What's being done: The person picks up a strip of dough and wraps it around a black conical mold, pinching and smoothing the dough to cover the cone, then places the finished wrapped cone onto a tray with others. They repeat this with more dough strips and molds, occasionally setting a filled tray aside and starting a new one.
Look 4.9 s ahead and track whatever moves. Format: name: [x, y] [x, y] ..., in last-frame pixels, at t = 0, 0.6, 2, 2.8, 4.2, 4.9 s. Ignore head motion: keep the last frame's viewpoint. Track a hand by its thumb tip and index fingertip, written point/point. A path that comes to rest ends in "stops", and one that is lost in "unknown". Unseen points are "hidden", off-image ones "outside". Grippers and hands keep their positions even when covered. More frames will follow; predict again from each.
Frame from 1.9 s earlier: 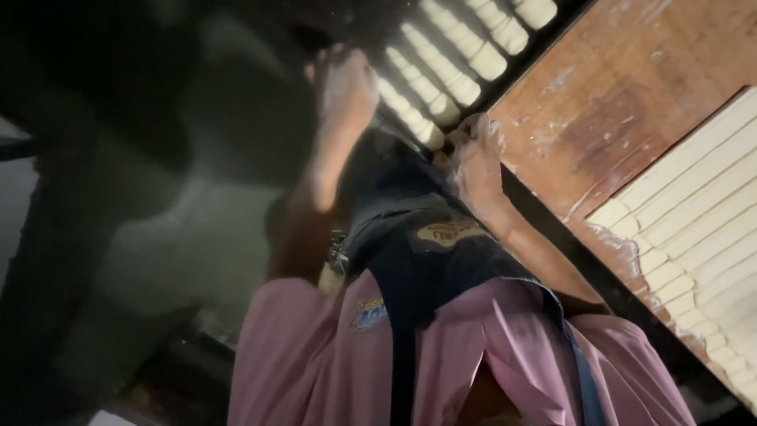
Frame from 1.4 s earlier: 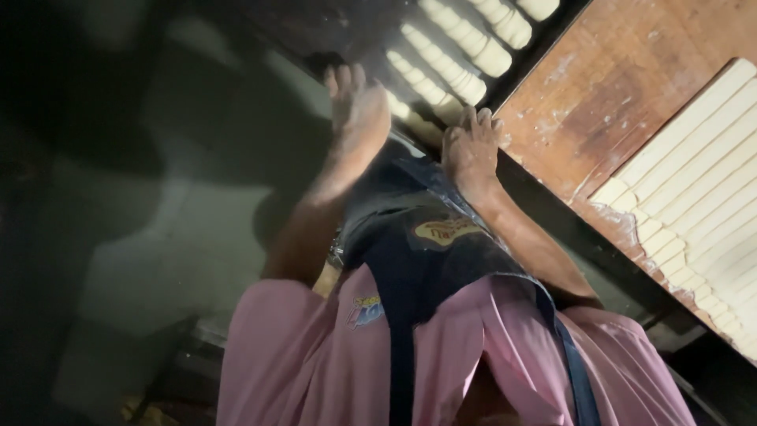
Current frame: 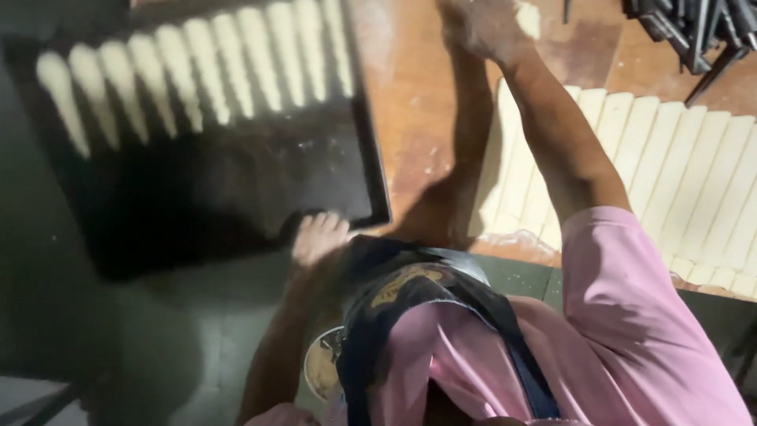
black baking tray: [213, 142] [243, 121] [239, 111] stops
black conical mold: hidden hidden [463, 157] hidden [456, 133] [471, 157]
pale dough strip: [491, 166] [491, 166] [533, 138] [555, 166] [505, 164] [525, 160]
left hand: [349, 234]/[342, 230] [365, 74]/[354, 85] [475, 158]/[468, 133] [511, 175]/[510, 176] [457, 152]/[447, 137] [485, 145]/[478, 152]
right hand: [459, 22]/[453, 4] outside [524, 142]/[529, 128] [519, 177]/[520, 152] [486, 161]/[479, 156] [488, 147]/[488, 142]

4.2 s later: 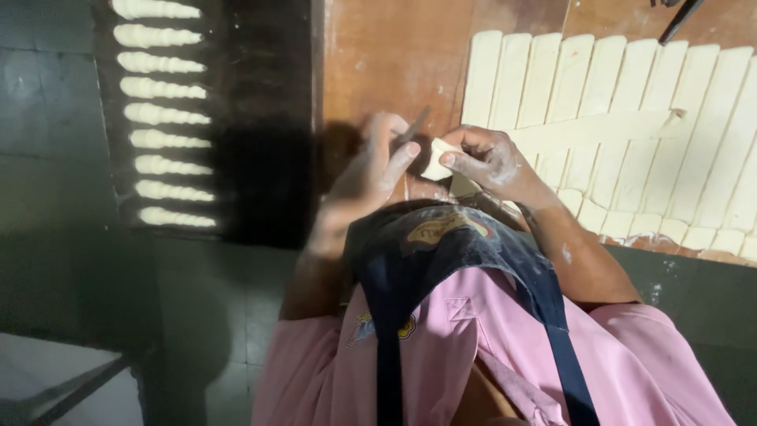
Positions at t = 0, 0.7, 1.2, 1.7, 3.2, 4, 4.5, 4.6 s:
black conical mold: [410, 130] [424, 153] [435, 149] [459, 165] [472, 146] [497, 108] [515, 91] [510, 86]
pale dough strip: [442, 157] [452, 151] [470, 129] [481, 136] [494, 104] [511, 83] [521, 83] [513, 79]
left hand: [412, 149]/[403, 134] [433, 141]/[433, 148] [447, 158]/[428, 149] [445, 174]/[448, 179] [433, 162]/[455, 189] [448, 154]/[457, 161] [445, 152]/[439, 146] [429, 147]/[447, 167]
right hand: [443, 157]/[440, 154] [441, 144]/[445, 140] [469, 134]/[473, 120] [453, 161]/[453, 139] [452, 166]/[453, 134] [456, 146]/[462, 116] [454, 146]/[458, 108] [455, 155]/[455, 107]

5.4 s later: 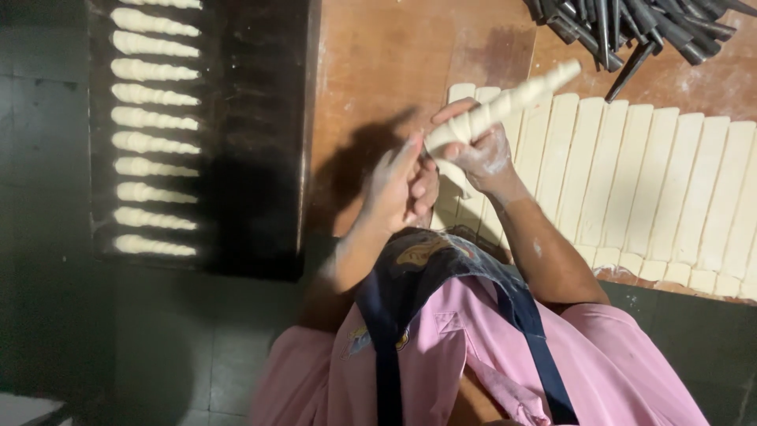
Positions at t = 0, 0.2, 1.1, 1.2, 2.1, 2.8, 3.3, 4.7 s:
black conical mold: [494, 111] [479, 104] [465, 109] [460, 117] [370, 122] [371, 134] [350, 130] [268, 34]
pale dough strip: [494, 111] [479, 104] [463, 111] [458, 119] [370, 122] [371, 134] [350, 130] [268, 34]
left hand: [413, 144]/[428, 170] [440, 159]/[422, 140] [400, 141]/[412, 174] [401, 145]/[413, 161] [395, 164]/[390, 137] [402, 177]/[405, 140] [376, 142]/[376, 136] [218, 56]/[216, 56]
right hand: [450, 150]/[441, 121] [459, 122]/[440, 120] [435, 154]/[429, 127] [429, 160]/[428, 143] [424, 141]/[422, 133] [431, 154]/[409, 141] [403, 176]/[413, 158] [301, 30]/[298, 15]

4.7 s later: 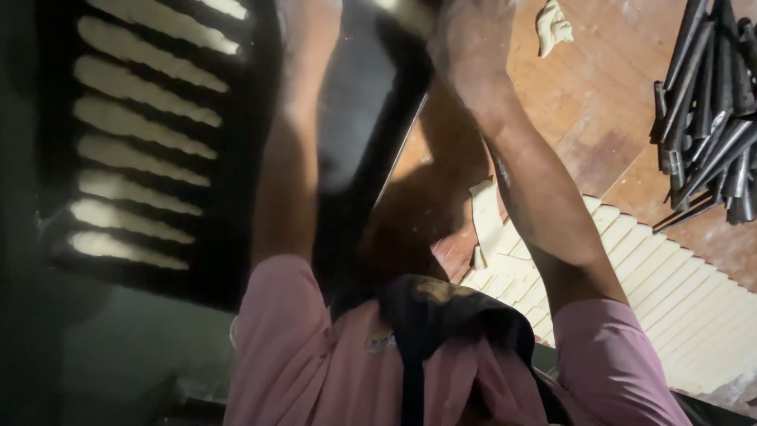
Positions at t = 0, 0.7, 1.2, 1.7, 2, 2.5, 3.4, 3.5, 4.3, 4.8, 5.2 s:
black conical mold: [402, 9] [523, 89] stops
pale dough strip: [402, 9] [523, 89] stops
black conical mold: hidden hidden [610, 121] [455, 191] [459, 203] [498, 245] [531, 302] [528, 317] [602, 316] [611, 325] [622, 313]
torn pale dough strip: [487, 219] [487, 219] [487, 219] [511, 189] [502, 192] [502, 242] [559, 276] [561, 279] [631, 291] [633, 298] [628, 289]
left hand: [330, 1]/outside outside [557, 176]/[555, 123] [450, 210]/[452, 200] [459, 215]/[461, 200] [495, 250]/[492, 232] [531, 303]/[518, 291] [546, 317]/[535, 310] [582, 342]/[570, 320] [572, 339]/[556, 338] [568, 330]/[556, 335]
right hand: [444, 30]/[449, 10] [555, 47]/[550, 41] [546, 177]/[533, 176] [537, 196]/[538, 181] [506, 185]/[518, 184] [521, 249]/[515, 241] [566, 297]/[575, 277] [560, 295]/[559, 276] [611, 309]/[598, 281] [606, 344]/[589, 290] [593, 344]/[579, 288]

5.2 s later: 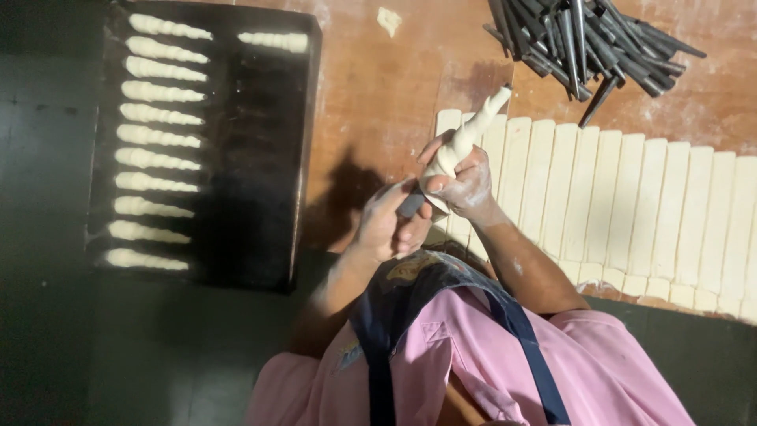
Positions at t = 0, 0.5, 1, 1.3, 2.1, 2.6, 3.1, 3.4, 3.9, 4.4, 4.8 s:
black conical mold: [452, 154] [469, 140] [472, 140] [470, 135] [469, 136] [471, 126] [454, 130] [464, 136] [453, 132] [488, 131] [411, 148]
torn pale dough strip: [464, 140] [473, 137] [474, 137] [469, 135] [468, 136] [471, 126] [454, 130] [463, 136] [453, 132] [487, 131] [410, 148]
left hand: [414, 187]/[425, 203] [409, 183]/[416, 180] [396, 180]/[408, 194] [414, 189]/[412, 177] [418, 176]/[412, 171] [404, 159]/[413, 169] [418, 185]/[406, 158] [408, 161]/[407, 160] [416, 183]/[403, 149] [410, 183]/[412, 175] [419, 195]/[412, 132]
right hand: [432, 185]/[427, 160] [431, 174]/[430, 150] [421, 188]/[423, 155] [426, 186]/[423, 156] [439, 160]/[429, 143] [436, 160]/[431, 132] [443, 152]/[423, 150] [438, 163]/[428, 133] [447, 155]/[431, 157] [444, 183]/[446, 153] [429, 190]/[432, 158]

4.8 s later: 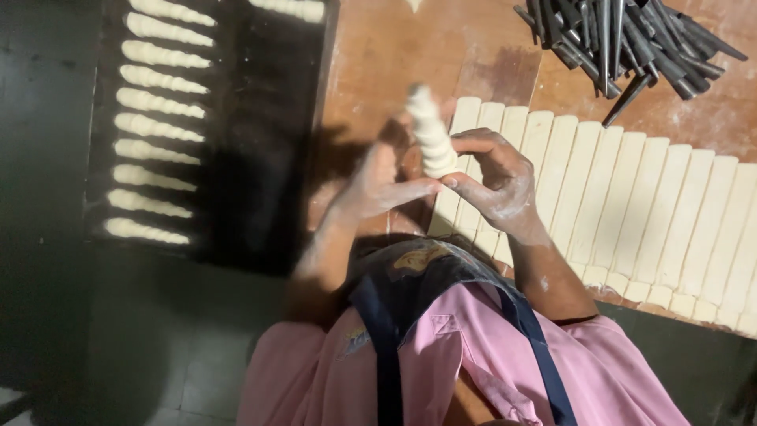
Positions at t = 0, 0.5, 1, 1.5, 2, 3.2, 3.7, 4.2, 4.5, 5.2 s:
black conical mold: [431, 133] [380, 115] [379, 114] [379, 114] [368, 115] [293, 58] [264, 67] [264, 67] [264, 67] hidden
torn pale dough strip: [431, 133] [380, 115] [379, 114] [379, 114] [368, 115] [293, 58] [264, 67] [264, 67] [264, 67] hidden
black conical mold: hidden hidden hidden hidden hidden hidden hidden [488, 52] [427, 102] [451, 183]
pale dough strip: [452, 178] [452, 178] [452, 178] [452, 178] [452, 178] [452, 178] [452, 178] [452, 178] [452, 178] [561, 54]
left hand: [435, 183]/[434, 116] [421, 153]/[416, 117] [420, 144]/[408, 110] [411, 142]/[399, 104] [324, 101]/[301, 73] [228, 60]/[231, 68] [193, 79]/[174, 59] [425, 92]/[447, 46] [415, 121]/[408, 103] [462, 192]/[464, 172]
right hand: [446, 179]/[452, 146] [453, 143]/[450, 141] [433, 151]/[446, 140] [429, 160]/[445, 136] [420, 142]/[415, 135] [297, 44]/[294, 28] [364, 35]/[358, 8] [474, 81]/[479, 64] [524, 67]/[514, 56] [536, 133]/[544, 120]

